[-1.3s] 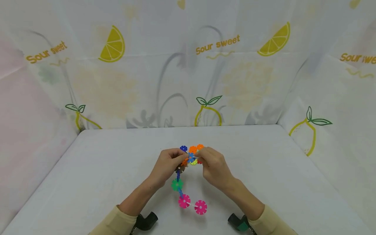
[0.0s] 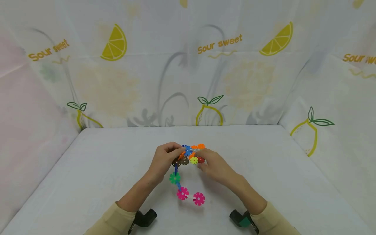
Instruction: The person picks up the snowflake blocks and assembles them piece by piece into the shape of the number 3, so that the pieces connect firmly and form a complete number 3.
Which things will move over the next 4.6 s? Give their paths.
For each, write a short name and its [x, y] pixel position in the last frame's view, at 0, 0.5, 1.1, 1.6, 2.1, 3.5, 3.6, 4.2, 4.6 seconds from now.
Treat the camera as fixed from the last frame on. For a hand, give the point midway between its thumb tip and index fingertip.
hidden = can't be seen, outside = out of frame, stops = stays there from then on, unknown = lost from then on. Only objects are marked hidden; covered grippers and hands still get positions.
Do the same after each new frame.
yellow-green snowflake block: [194, 160] [194, 160] [194, 163] [198, 170] [203, 173] [203, 166] [203, 164] [205, 153] [204, 153]
right hand: [193, 162] [193, 172] [193, 175] [193, 176] [198, 178] [199, 166] [200, 164] [201, 152] [201, 151]

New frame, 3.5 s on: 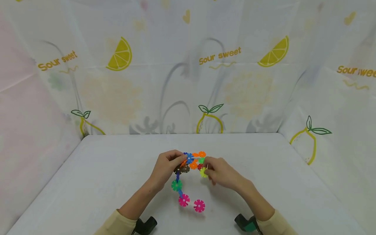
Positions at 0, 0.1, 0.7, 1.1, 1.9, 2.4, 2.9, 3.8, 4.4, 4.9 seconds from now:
yellow-green snowflake block: [204, 172] [204, 170] [206, 159] [206, 159] [205, 160] [204, 161] [202, 161] stops
right hand: [200, 173] [201, 171] [202, 158] [202, 157] [201, 158] [200, 160] [199, 160] [199, 158] [200, 160] [197, 173]

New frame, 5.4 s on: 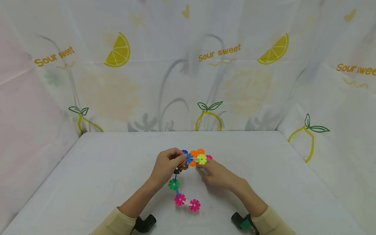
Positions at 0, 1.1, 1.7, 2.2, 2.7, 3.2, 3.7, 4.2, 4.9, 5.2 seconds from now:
white snowflake block: [195, 159] [197, 160] [196, 158] [197, 159] [199, 160] [199, 161] [199, 163] [200, 166] [200, 173] [200, 175]
yellow-green snowflake block: [201, 159] [204, 161] [202, 158] [204, 159] [206, 162] [206, 163] [206, 165] [206, 169] [206, 177] [205, 179]
red snowflake block: [200, 166] [201, 167] [200, 166] [204, 170] [209, 173] [207, 171] [208, 157] [204, 159] [201, 167] [201, 169]
left hand: [182, 158] [185, 160] [183, 158] [185, 159] [185, 160] [186, 160] [187, 161] [188, 163] [189, 167] [190, 169]
right hand: [196, 174] [198, 174] [196, 169] [198, 174] [203, 177] [203, 172] [204, 160] [201, 158] [195, 165] [193, 169]

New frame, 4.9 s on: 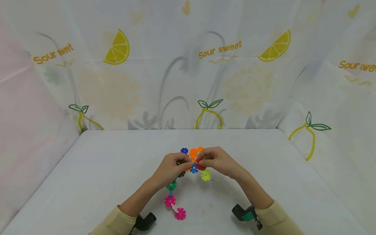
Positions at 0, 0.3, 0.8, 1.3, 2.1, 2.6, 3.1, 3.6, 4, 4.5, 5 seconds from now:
multicolored snowflake block chain: [171, 186] [171, 187] [174, 180] [176, 154] [182, 136] [171, 143] [167, 143] [170, 143] [172, 142] [174, 141] [175, 141]
white snowflake block: [200, 172] [200, 173] [201, 169] [205, 158] [207, 150] [196, 157] [191, 160] [192, 163] [190, 165] stops
yellow-green snowflake block: [206, 176] [205, 177] [206, 173] [209, 163] [207, 156] [197, 163] [192, 167] [191, 170] [189, 172] stops
red snowflake block: [201, 166] [201, 167] [201, 161] [208, 153] [210, 146] [200, 155] [198, 157] [200, 151] [198, 153] stops
left hand: [189, 166] [190, 167] [189, 161] [182, 148] [186, 153] [188, 153] [186, 155] [187, 158] stops
right hand: [195, 163] [193, 167] [196, 162] [202, 151] [206, 144] [195, 152] [192, 154] [196, 150] [194, 152] [197, 153] [196, 155]

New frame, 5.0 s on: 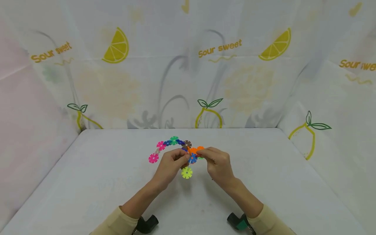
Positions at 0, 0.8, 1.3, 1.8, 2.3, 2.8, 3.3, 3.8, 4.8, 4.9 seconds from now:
pink snowflake block: hidden hidden [208, 155] [208, 155] [210, 158] [212, 163] [213, 162] [209, 163] [211, 151] [211, 150]
right hand: [195, 154] [196, 153] [201, 150] [204, 159] [205, 163] [207, 165] [207, 165] [206, 165] [207, 151] [207, 151]

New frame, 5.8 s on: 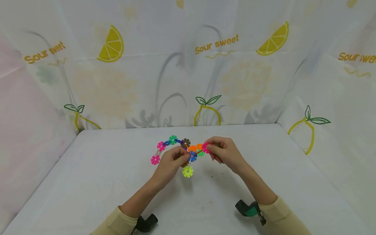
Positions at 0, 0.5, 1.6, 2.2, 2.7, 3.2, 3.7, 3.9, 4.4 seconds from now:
multicolored snowflake block chain: [173, 140] [173, 140] [173, 140] [172, 138] [172, 138] [172, 138] [171, 137] [171, 136] [166, 135]
right hand: [202, 148] [202, 148] [200, 149] [199, 149] [198, 150] [198, 150] [198, 150] [197, 150] [199, 156]

